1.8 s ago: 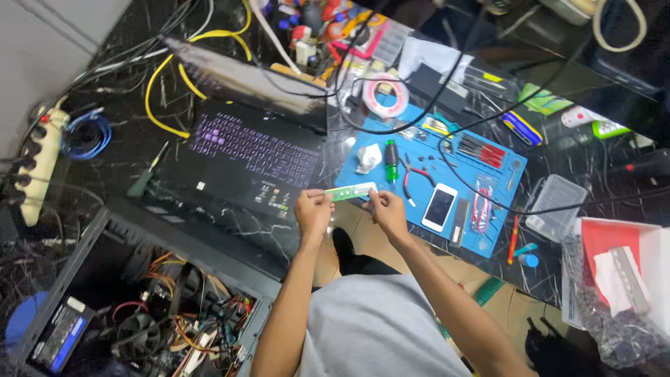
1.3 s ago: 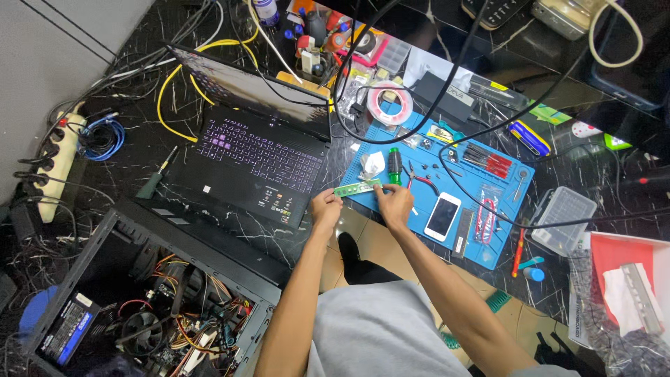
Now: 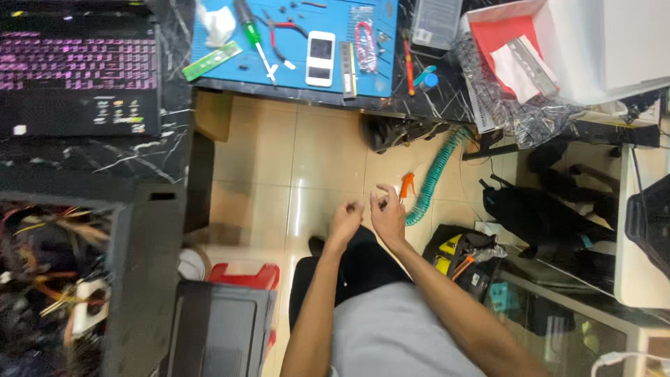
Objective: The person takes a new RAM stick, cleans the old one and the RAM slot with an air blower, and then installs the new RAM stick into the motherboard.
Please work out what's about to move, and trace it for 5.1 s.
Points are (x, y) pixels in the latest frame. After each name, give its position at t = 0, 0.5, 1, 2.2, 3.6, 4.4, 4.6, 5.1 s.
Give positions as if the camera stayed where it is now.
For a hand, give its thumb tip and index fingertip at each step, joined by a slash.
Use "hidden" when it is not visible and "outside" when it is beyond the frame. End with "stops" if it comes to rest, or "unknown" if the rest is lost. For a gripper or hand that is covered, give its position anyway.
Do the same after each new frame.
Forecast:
orange air blow gun with teal coiled hose: (407, 184) (407, 184) (407, 184) (412, 181) (442, 176) (415, 185) (393, 186) (334, 214)
left hand: (365, 203)/(362, 205) (398, 171)/(395, 171) (419, 175)/(423, 172) (414, 185)/(413, 182) (439, 177)/(439, 177) (413, 175)/(415, 180) (392, 173)/(396, 177) (322, 189)/(334, 197)
right hand: (375, 198)/(378, 193) (407, 164)/(407, 163) (429, 152)/(445, 134) (395, 189)/(413, 184) (469, 122)/(466, 125) (414, 177)/(408, 175) (383, 199)/(391, 179) (337, 218)/(333, 213)

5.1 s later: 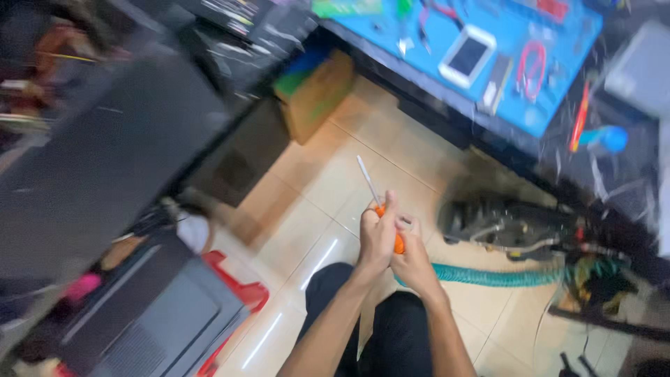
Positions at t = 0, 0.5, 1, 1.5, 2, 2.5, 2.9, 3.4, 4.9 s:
orange air blow gun with teal coiled hose: (388, 226) (93, 192) outside outside outside outside outside outside outside
left hand: (386, 192)/(394, 216) outside/(89, 151) outside (19, 108)/(10, 96) outside/(0, 92) outside outside outside outside
right hand: (378, 254)/(377, 245) (76, 281)/(164, 309) outside outside outside outside outside/(46, 17) outside outside

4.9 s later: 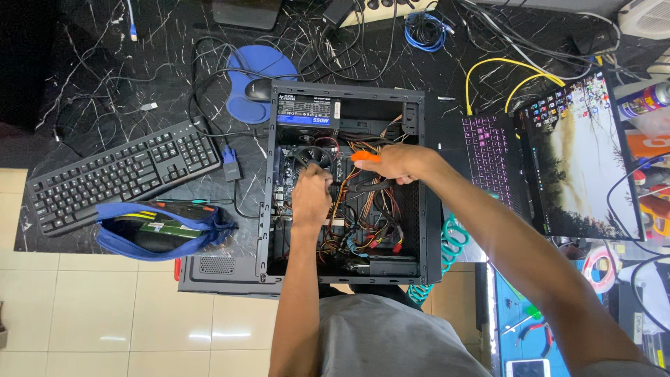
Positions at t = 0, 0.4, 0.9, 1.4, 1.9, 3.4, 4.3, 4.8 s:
orange air blow gun with teal coiled hose: (365, 158) (363, 176) (355, 187) (359, 180) (364, 164) outside outside outside
left hand: (329, 187)/(331, 189) (325, 171)/(327, 169) (326, 169)/(329, 169) (327, 171)/(328, 171) (328, 185)/(327, 184) (530, 312)/(524, 270) outside outside
right hand: (356, 169)/(387, 176) (354, 190)/(394, 202) (345, 202)/(383, 198) (354, 194)/(388, 195) (352, 174)/(388, 183) outside outside outside

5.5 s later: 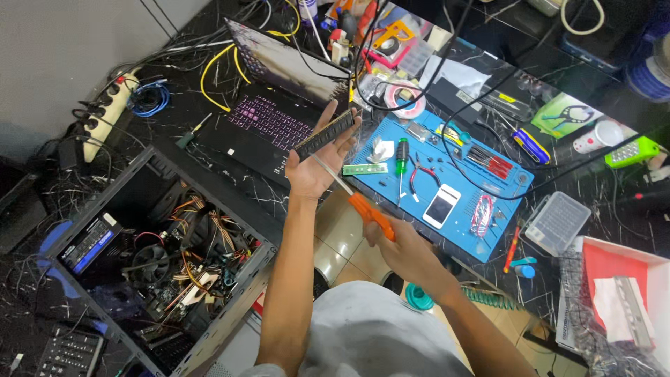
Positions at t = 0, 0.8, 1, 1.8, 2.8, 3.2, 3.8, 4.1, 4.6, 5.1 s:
black RAM stick: (327, 134) (313, 137) (311, 139) (304, 143) (307, 140) (306, 133) (310, 134) (313, 139) (314, 145) (311, 148)
orange air blow gun with teal coiled hose: (370, 214) (371, 202) (368, 204) (384, 189) (372, 207) (402, 196) (392, 188) (390, 170) (389, 169) (392, 198)
left hand: (285, 161)/(337, 107) (270, 169)/(321, 107) (268, 172)/(320, 109) (259, 178)/(312, 111) (271, 177)/(311, 110) (324, 180)/(290, 94) (320, 181)/(301, 97) (324, 184)/(306, 104) (323, 190)/(307, 110) (320, 192)/(302, 113)
right hand: (368, 229)/(369, 250) (368, 211)/(367, 239) (364, 211)/(366, 243) (382, 193)/(379, 227) (377, 215)/(367, 237) (402, 208)/(403, 223) (387, 201)/(396, 204) (387, 184)/(394, 189) (384, 182)/(393, 190) (389, 212)/(399, 221)

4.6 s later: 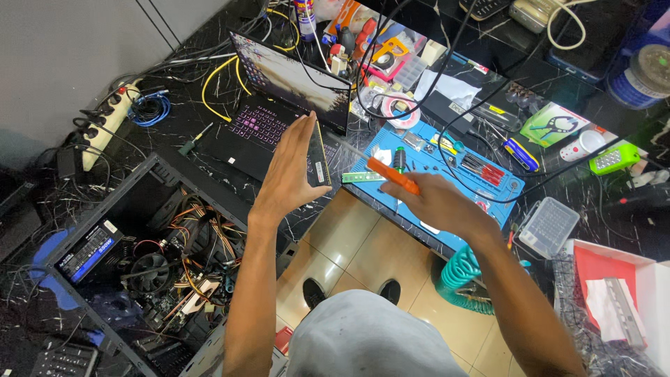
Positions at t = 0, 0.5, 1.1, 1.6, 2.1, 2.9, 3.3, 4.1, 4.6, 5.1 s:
black RAM stick: (317, 153) (314, 156) (381, 250) (410, 291) (446, 302) (457, 309) (458, 308) (464, 314) (464, 315) (455, 302)
orange air blow gun with teal coiled hose: (392, 175) (396, 203) (448, 275) (435, 328) (488, 325) (529, 305) (545, 297) (544, 303) stops
left hand: (327, 196)/(314, 119) (325, 198)/(309, 122) (375, 236)/(390, 199) (389, 284)/(427, 286) (439, 292)/(456, 299) (452, 301)/(465, 307) (452, 300)/(464, 306) (458, 305)/(470, 312) (458, 306)/(472, 314) (447, 288)/(464, 303)
right hand: (388, 187)/(395, 196) (393, 216)/(402, 225) (441, 288)/(427, 261) (418, 321)/(420, 317) (467, 323)/(476, 324) unknown

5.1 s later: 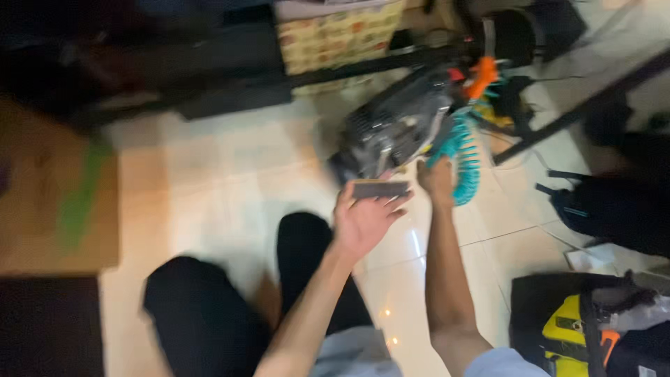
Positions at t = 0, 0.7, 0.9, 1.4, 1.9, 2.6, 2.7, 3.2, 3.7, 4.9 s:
right hand: (414, 158)/(446, 159) outside unknown

